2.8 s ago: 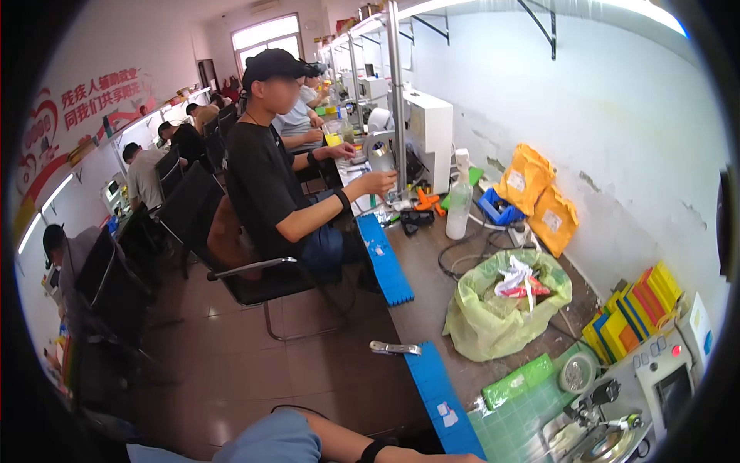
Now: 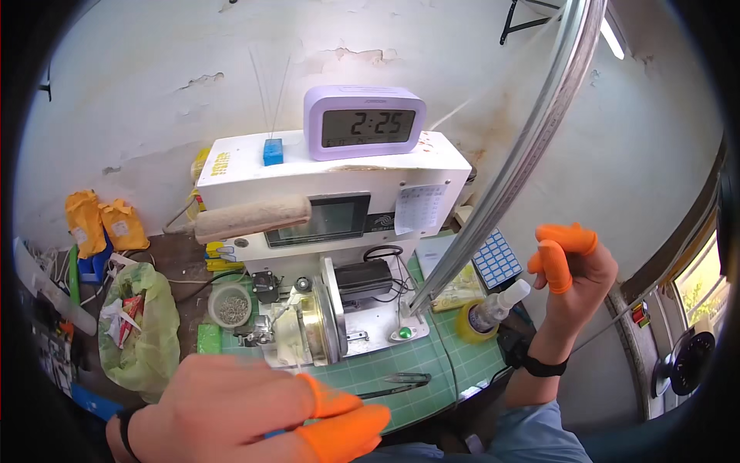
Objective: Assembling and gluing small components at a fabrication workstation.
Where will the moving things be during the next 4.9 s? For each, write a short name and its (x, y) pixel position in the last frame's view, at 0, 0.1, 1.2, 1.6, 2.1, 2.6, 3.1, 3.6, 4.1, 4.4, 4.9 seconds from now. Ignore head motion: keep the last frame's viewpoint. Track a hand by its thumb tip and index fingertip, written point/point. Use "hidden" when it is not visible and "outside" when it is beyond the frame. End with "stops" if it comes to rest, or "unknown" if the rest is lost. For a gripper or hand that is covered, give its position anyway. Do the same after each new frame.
left hand: (342, 433)/(355, 418) (417, 398)/(437, 375) unknown
right hand: (538, 240)/(544, 233) (534, 210)/(548, 207) (419, 198)/(406, 189) (426, 277)/(413, 265) (486, 415)/(498, 392) (572, 314)/(535, 268) (498, 313)/(490, 291) (419, 316)/(405, 292) (402, 349)/(382, 330) (412, 366)/(391, 350) (369, 436)/(345, 423)

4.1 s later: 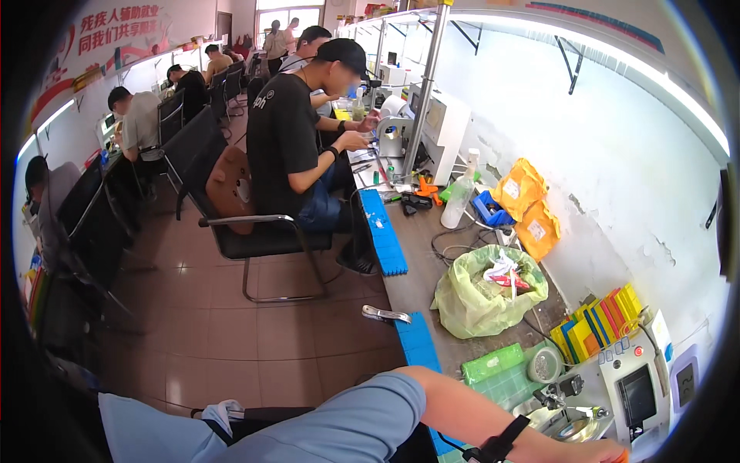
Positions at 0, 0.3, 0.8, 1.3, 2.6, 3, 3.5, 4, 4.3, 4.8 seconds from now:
right hand: outside outside outside outside outside outside outside outside (562, 448)/(570, 438) (558, 452)/(572, 441)

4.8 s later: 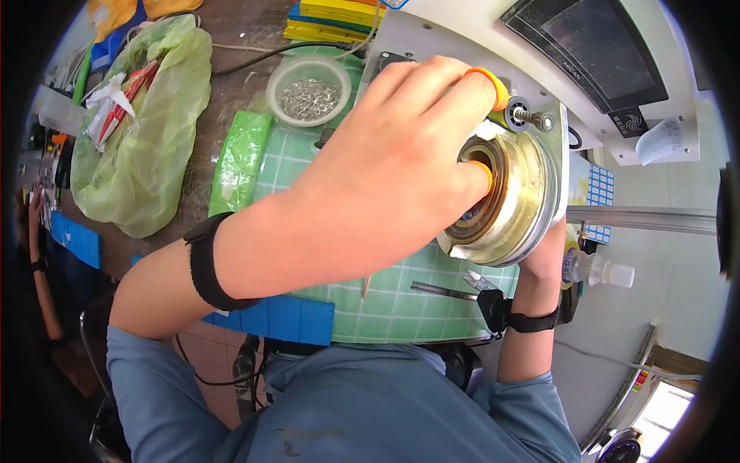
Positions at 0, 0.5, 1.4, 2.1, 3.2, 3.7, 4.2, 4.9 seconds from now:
left hand: (454, 196)/(475, 165) (295, 197)/(319, 171) (306, 164)/(294, 153) (266, 154)/(280, 130) (338, 162)/(360, 122) (334, 150)/(353, 121) (351, 158)/(365, 135) (284, 148)/(311, 113)
right hand: (491, 204)/(500, 162) (524, 219)/(532, 196) (530, 199)/(534, 188) (535, 208)/(542, 194) unknown

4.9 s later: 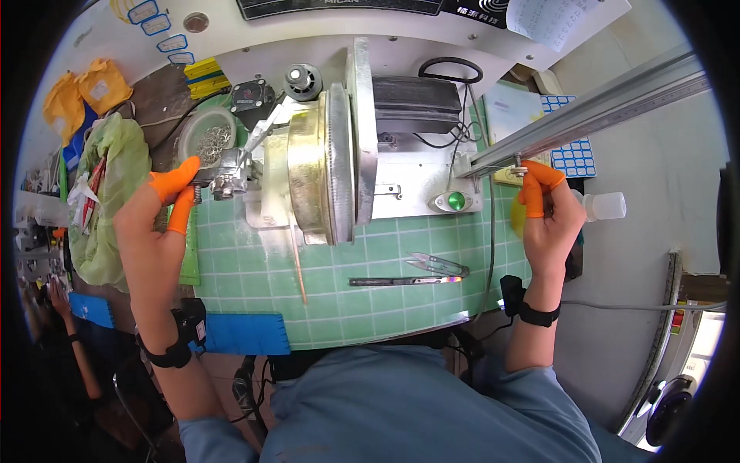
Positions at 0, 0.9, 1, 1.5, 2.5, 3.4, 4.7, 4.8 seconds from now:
right hand: (526, 181)/(527, 168) (510, 328)/(509, 302) (458, 338)/(455, 317) (409, 346)/(399, 322) (251, 215)/(259, 176) (276, 159)/(261, 161) (272, 179)/(259, 155) (265, 183)/(259, 157)

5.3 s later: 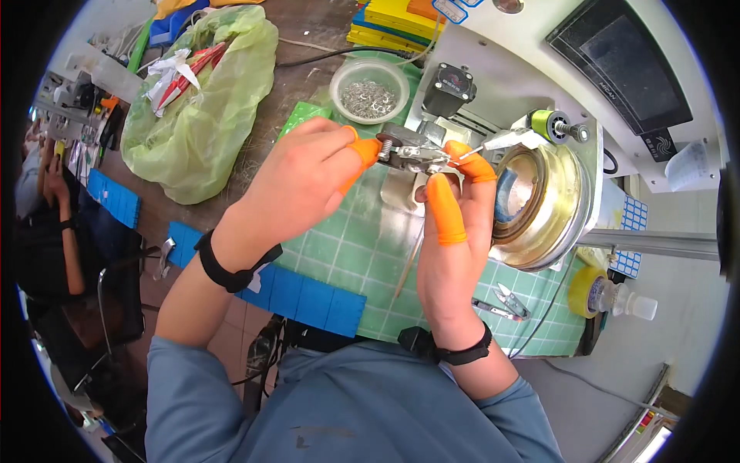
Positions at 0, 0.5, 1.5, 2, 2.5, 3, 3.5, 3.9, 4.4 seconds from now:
left hand: (350, 169)/(370, 148) (397, 166)/(412, 142) (406, 196)/(421, 177) (518, 105)/(522, 58) (469, 145)/(487, 142) (450, 209)/(457, 199) (328, 307)/(350, 293) (457, 142)/(462, 134) (417, 290)/(409, 280)
right hand: (437, 185)/(452, 144) (457, 182)/(456, 149) (457, 174)/(450, 150) (464, 176)/(460, 166) (477, 148)/(472, 127) (483, 176)/(479, 148) (449, 157)/(443, 153) (451, 145)/(452, 131) (443, 292)/(436, 258)

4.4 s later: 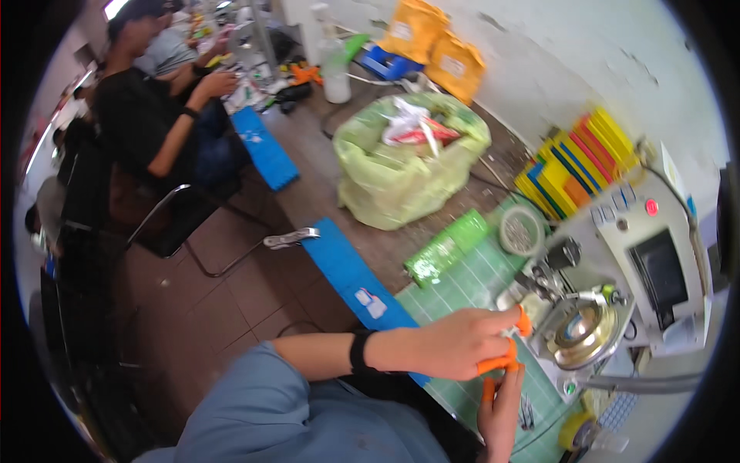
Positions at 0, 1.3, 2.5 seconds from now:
long wooden cotton swab: hidden (515, 333) (548, 345)
left hand: (499, 362)/(498, 353) (503, 338)/(502, 336) (483, 350)/(493, 347)
right hand: (492, 380)/(501, 354) (515, 349)/(529, 324) (517, 406)/(538, 377)

